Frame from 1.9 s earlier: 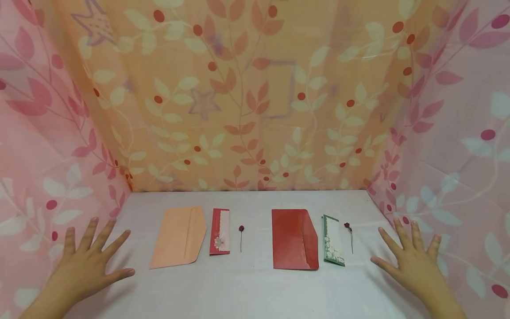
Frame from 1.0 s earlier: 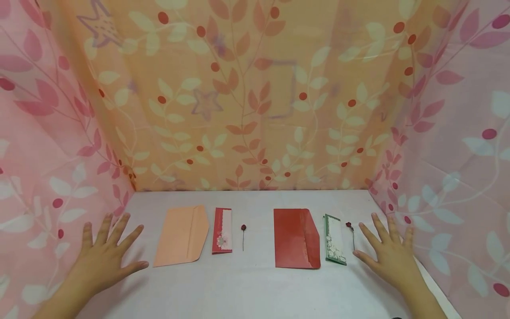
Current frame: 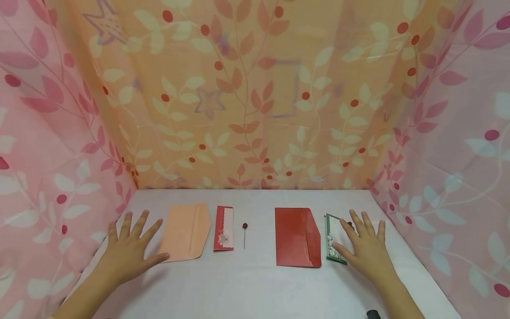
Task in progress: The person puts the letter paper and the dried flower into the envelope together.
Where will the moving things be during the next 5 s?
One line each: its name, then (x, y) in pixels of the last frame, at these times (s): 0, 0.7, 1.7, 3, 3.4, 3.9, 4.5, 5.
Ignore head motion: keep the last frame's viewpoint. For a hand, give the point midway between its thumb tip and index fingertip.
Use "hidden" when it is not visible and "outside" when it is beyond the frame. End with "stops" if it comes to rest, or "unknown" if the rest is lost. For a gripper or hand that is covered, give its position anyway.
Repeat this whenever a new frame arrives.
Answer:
left hand: (163, 239) (176, 235) (185, 233) (188, 232) stops
right hand: (338, 235) (316, 233) (280, 229) (236, 230) (225, 230) (210, 232) (200, 234) (198, 238)

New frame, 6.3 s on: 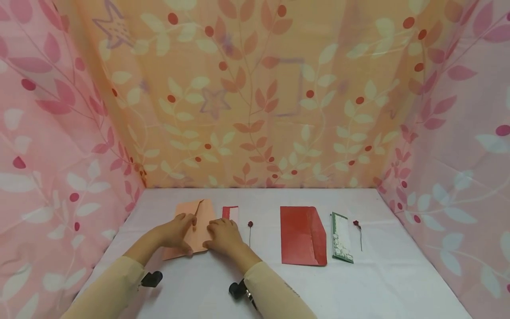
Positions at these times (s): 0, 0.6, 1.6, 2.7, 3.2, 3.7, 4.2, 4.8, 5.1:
red and pink folded letter paper: (229, 226) (229, 226) (229, 226) (229, 226) (227, 225) (228, 224) (228, 218) (224, 218) (219, 219)
right hand: (203, 237) (204, 237) (226, 223) (233, 237) (233, 237) (232, 236) (235, 227) (231, 228) (227, 229)

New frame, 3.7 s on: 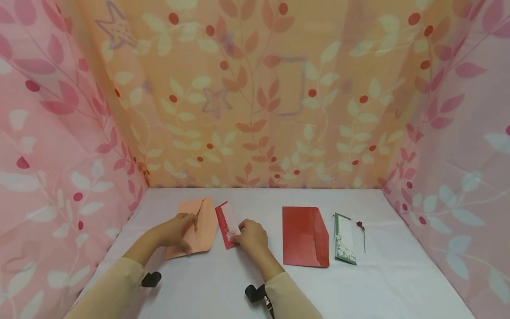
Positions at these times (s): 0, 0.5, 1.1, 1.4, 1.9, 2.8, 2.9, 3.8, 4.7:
red and pink folded letter paper: (229, 224) (229, 219) (226, 218) (221, 219) (215, 221) (208, 223) (208, 223) (203, 224) (202, 226)
right hand: (234, 236) (236, 228) (233, 228) (228, 229) (222, 231) (213, 227) (213, 227) (211, 224) (206, 230)

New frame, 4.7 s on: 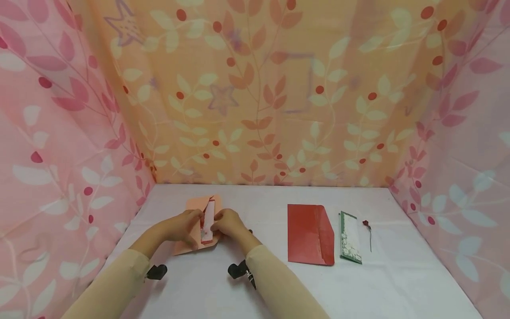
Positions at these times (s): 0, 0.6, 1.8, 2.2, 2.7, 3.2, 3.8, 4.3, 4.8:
right hand: (212, 226) (213, 221) (204, 221) (201, 222) (208, 221) (213, 223) (234, 226) (246, 232) (252, 243)

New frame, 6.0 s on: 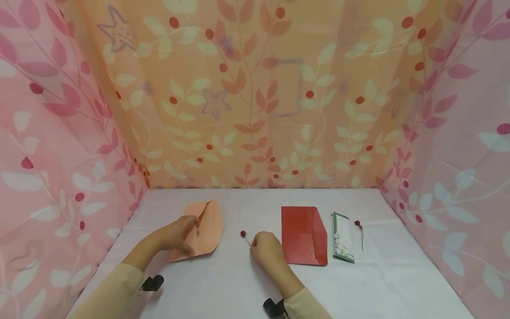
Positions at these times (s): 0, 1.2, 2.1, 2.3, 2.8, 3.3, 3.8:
dried red flower with thin stem: (247, 240) (241, 230) (229, 219) (224, 219) (211, 219) (206, 221) (202, 224)
right hand: (253, 251) (243, 239) (230, 228) (223, 227) (209, 225) (204, 227) (199, 228)

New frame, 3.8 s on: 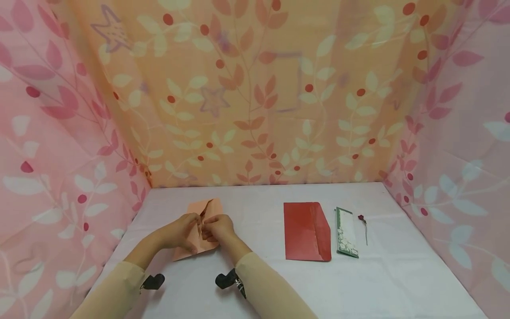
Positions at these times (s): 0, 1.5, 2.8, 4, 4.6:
right hand: (201, 227) (196, 230) (204, 230) (208, 231) (211, 232)

